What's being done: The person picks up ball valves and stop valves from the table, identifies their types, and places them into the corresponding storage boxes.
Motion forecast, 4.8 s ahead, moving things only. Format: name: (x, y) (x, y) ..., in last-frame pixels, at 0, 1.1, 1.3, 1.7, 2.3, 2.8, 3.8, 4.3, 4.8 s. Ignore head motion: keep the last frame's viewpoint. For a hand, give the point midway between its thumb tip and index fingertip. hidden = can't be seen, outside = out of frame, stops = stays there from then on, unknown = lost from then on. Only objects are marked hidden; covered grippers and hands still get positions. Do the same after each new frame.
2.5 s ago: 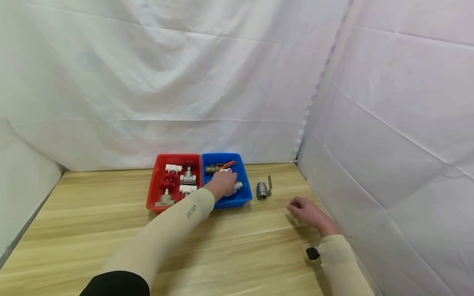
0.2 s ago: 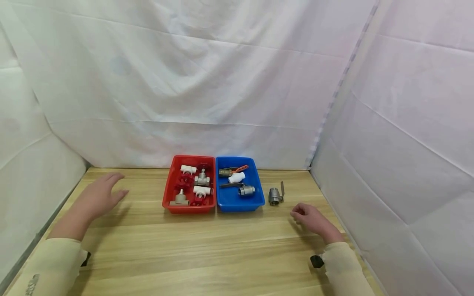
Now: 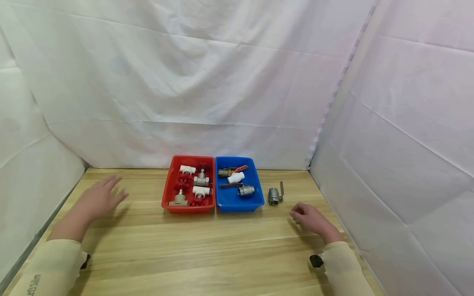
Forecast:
silver ball valve with lever handle: (274, 196) (274, 196) (274, 196) (273, 196) (272, 196) (274, 195) (277, 188) (271, 183) (254, 180)
left hand: (121, 185) (124, 189) (125, 190) (127, 192) stops
right hand: (291, 216) (278, 196) (275, 197) (274, 192) (273, 195) (278, 193) (275, 187) (267, 182) (253, 180)

